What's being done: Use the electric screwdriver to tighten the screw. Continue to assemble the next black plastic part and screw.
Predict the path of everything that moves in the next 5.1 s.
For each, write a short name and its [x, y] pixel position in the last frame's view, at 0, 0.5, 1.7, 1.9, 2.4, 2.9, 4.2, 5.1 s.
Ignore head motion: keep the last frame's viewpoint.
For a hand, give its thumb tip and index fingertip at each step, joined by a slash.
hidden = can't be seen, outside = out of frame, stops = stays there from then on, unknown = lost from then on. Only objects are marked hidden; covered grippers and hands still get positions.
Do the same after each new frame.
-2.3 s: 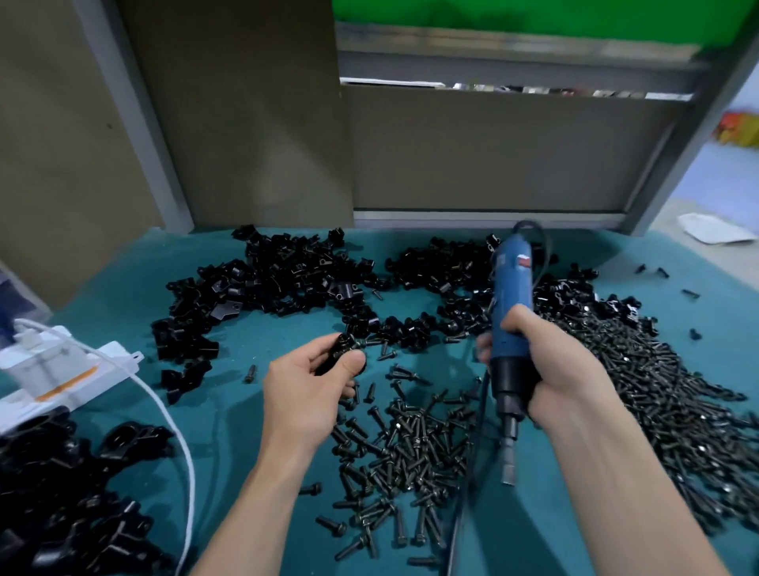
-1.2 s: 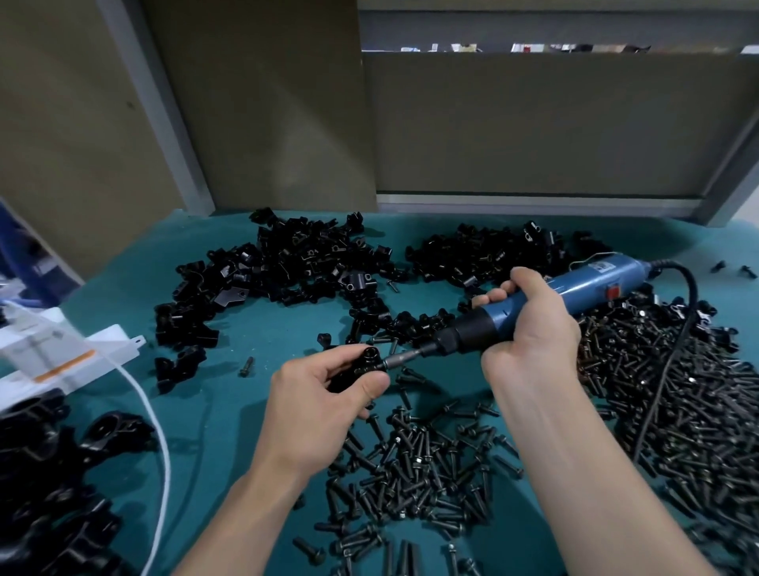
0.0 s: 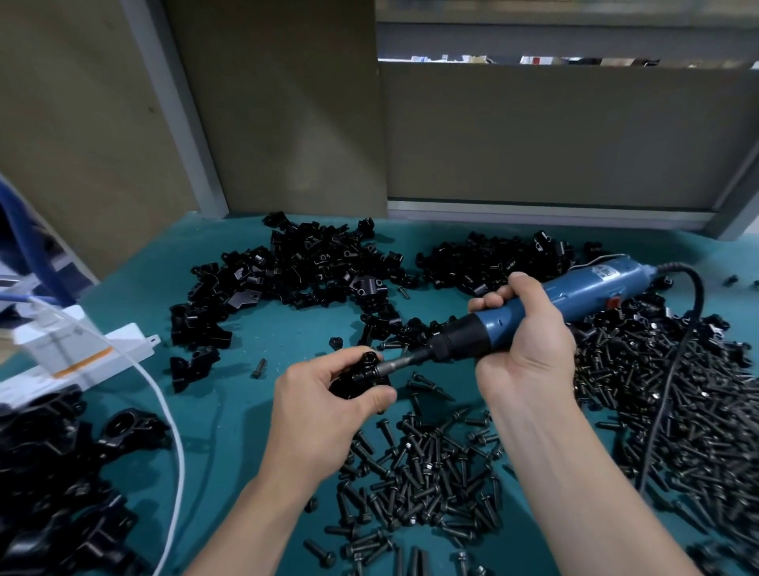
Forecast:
blue electric screwdriver: [524, 315] [517, 308] [505, 315] [482, 329] [472, 351] stops
black plastic clamp: [358, 375] [362, 381] [338, 352] [339, 352] [330, 351] [341, 353] [360, 371] [357, 372]
left hand: [395, 395]/[379, 356] [392, 403]/[383, 341] [360, 363]/[351, 332] [361, 363]/[351, 332] [358, 352]/[345, 329] [374, 361]/[355, 330] [396, 394]/[389, 354] [390, 396]/[386, 357]
right hand: [496, 275]/[510, 286] [486, 272]/[503, 276] [485, 304]/[503, 308] [475, 310]/[489, 339] [461, 418]/[432, 428] [435, 372]/[413, 378] [404, 360]/[393, 371] [388, 361]/[396, 389]

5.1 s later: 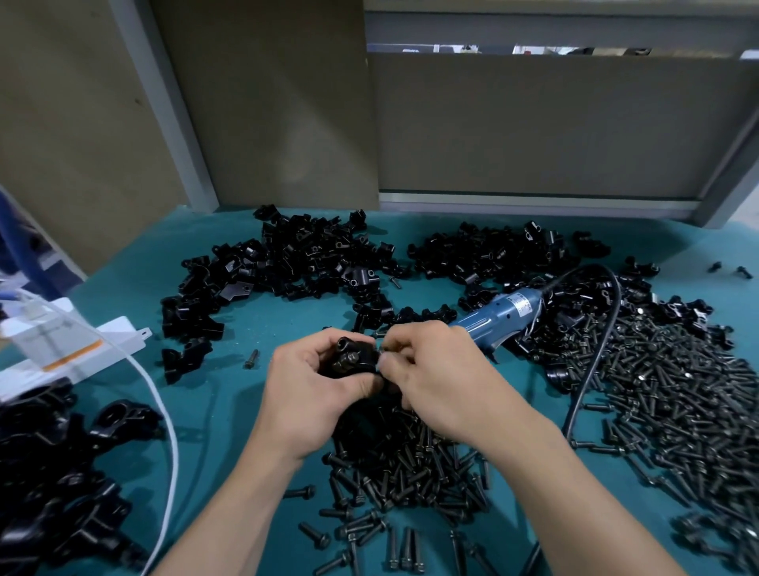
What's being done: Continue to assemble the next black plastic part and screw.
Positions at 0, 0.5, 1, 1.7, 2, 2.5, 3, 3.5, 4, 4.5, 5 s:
black plastic clamp: [351, 359] [346, 356] [355, 363] [355, 378] [361, 356] [316, 334] [305, 334] [312, 339] [348, 353] [349, 348] [352, 348]
dark metal screw: hidden hidden hidden hidden hidden hidden hidden hidden [396, 339] [379, 335] [381, 337]
left hand: [384, 382]/[380, 343] [381, 385]/[375, 346] [391, 380]/[385, 345] [378, 395]/[383, 353] [392, 371]/[386, 338] [324, 326]/[334, 328] [318, 321]/[316, 315] [338, 327]/[330, 320] [358, 334]/[371, 334] [364, 336]/[373, 327] [367, 345]/[377, 333]
right hand: [382, 347]/[390, 374] [381, 348]/[384, 368] [392, 354]/[398, 378] [384, 364]/[384, 369] [399, 356]/[390, 352] [449, 381]/[439, 382] [452, 458]/[448, 440] [407, 393]/[409, 397] [404, 326]/[397, 336] [390, 341]/[391, 335] [389, 347]/[394, 356]

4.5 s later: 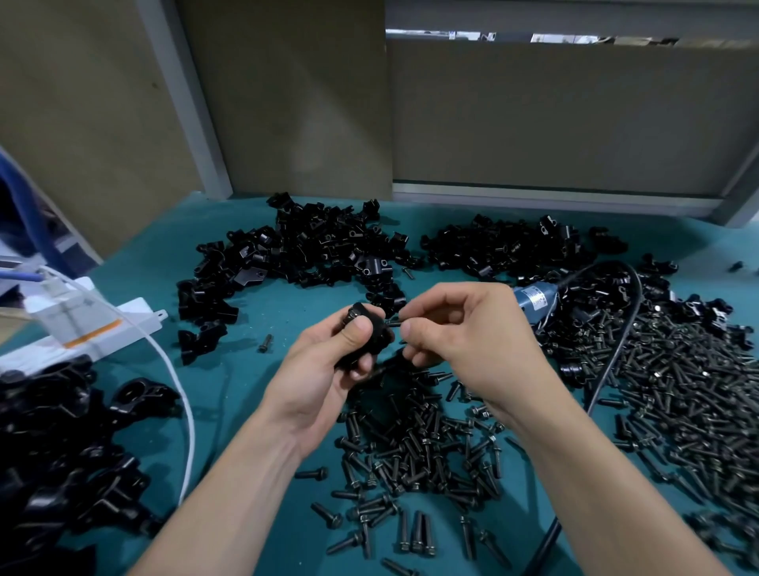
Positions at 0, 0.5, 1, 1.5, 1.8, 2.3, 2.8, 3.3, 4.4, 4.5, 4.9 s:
black plastic clamp: [363, 335] [366, 334] [370, 335] [364, 336] [363, 335] [376, 342] [386, 348] [387, 344] [375, 347] stops
dark metal screw: [393, 323] [395, 325] hidden hidden hidden hidden hidden hidden [404, 346] hidden hidden
left hand: [379, 323]/[387, 315] [382, 331]/[390, 321] [391, 332]/[397, 320] [391, 335]/[396, 323] [393, 334]/[396, 325] [399, 360]/[401, 334] [415, 373]/[412, 340] [412, 364]/[412, 333] [408, 372]/[403, 336] stops
right hand: [403, 329]/[405, 323] [402, 335]/[407, 343] [396, 311]/[411, 356] [394, 319]/[415, 362] [403, 330]/[405, 349] [401, 336]/[413, 356] [412, 349]/[431, 372] [414, 340]/[431, 367] [409, 352]/[406, 350] [403, 351]/[407, 353] [401, 345]/[407, 357]

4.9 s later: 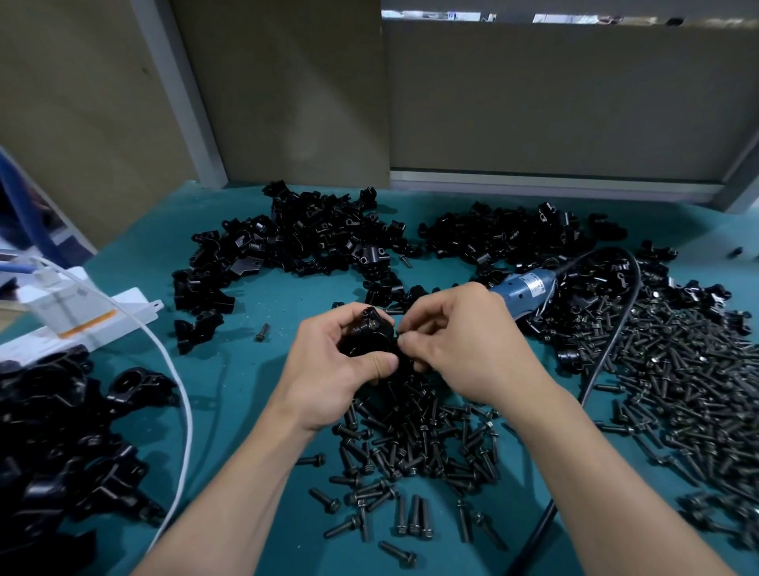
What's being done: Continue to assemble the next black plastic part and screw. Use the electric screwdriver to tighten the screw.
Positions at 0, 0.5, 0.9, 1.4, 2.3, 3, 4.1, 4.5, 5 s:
blue electric screwdriver: [474, 311] [474, 311] [474, 311] [474, 311] [477, 316] [533, 280] [508, 296] [502, 295] [498, 297]
black plastic clamp: [369, 336] [375, 337] [371, 334] [399, 322] [368, 315] [358, 358] [351, 364] [349, 363] [344, 367]
left hand: [402, 361]/[396, 325] [406, 361]/[401, 323] [395, 356]/[395, 321] [409, 336]/[397, 316] [346, 357]/[343, 299] [320, 362]/[352, 345] [307, 363]/[338, 339] [306, 363]/[332, 340] [297, 367]/[326, 349]
right hand: [398, 333]/[404, 345] [401, 321]/[409, 343] [406, 313]/[422, 354] [423, 289]/[435, 333] [463, 309]/[485, 317] [520, 229]/[527, 245] [491, 249]/[499, 260] [485, 248]/[495, 260] [476, 254]/[489, 263]

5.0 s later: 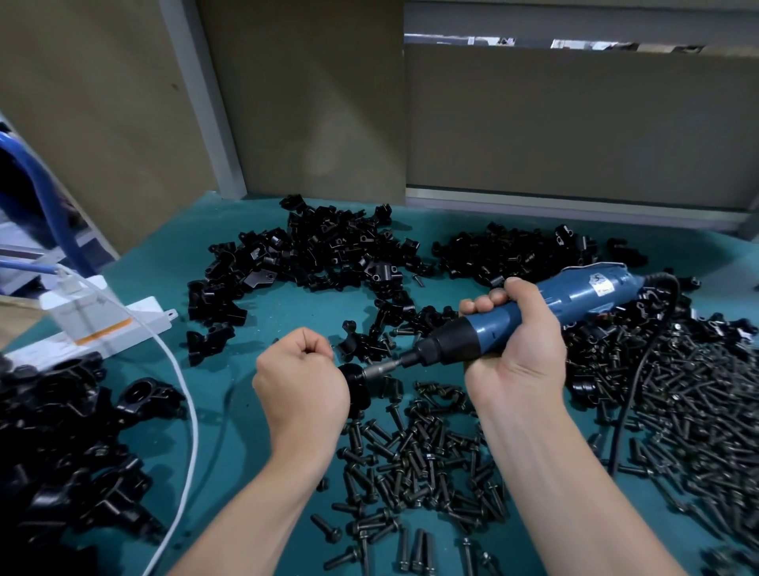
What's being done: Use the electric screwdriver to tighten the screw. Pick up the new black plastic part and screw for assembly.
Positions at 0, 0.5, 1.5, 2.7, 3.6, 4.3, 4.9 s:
blue electric screwdriver: [512, 321] [510, 319] [509, 314] [464, 348] stops
black plastic clamp: [352, 387] [353, 387] [353, 393] [351, 278] hidden hidden hidden
left hand: [305, 384]/[335, 368] [307, 385]/[335, 369] [309, 389]/[336, 370] [322, 297]/[332, 241] outside [223, 330]/[233, 302] [306, 296]/[300, 247]
right hand: [491, 279]/[505, 288] [489, 280]/[501, 288] [482, 275]/[502, 282] [477, 332]/[484, 311] [21, 436]/outside [263, 324]/[254, 329] [308, 306]/[295, 284]

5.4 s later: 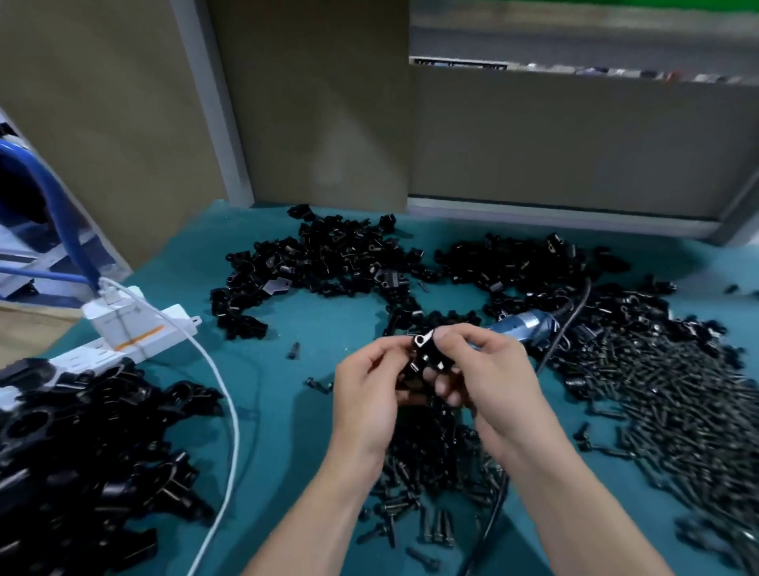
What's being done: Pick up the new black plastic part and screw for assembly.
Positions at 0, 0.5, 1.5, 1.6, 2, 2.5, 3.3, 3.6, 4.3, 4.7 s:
black plastic clamp body: [425, 356] [409, 349] [418, 359] [422, 366] [434, 373] [436, 390] [419, 376] [426, 394] [411, 386] [416, 369]
black plastic clamp cap: hidden hidden hidden hidden hidden [465, 304] [430, 353] [433, 366] [427, 355] [434, 342]
left hand: [405, 343]/[428, 343] [401, 341]/[424, 326] [410, 351]/[434, 332] [417, 358]/[443, 341] [428, 363]/[459, 353] [436, 387]/[459, 390] [429, 391]/[428, 392] [436, 418]/[427, 410] [413, 385]/[443, 333] [412, 352]/[435, 318]
right hand: [435, 332]/[423, 343] [416, 361]/[410, 374] [479, 328]/[458, 319] [504, 304]/[482, 293] [510, 302]/[503, 311] [473, 311]/[460, 307] [439, 368]/[431, 341] [446, 375]/[429, 348] [435, 388]/[433, 352] [434, 370]/[437, 335]

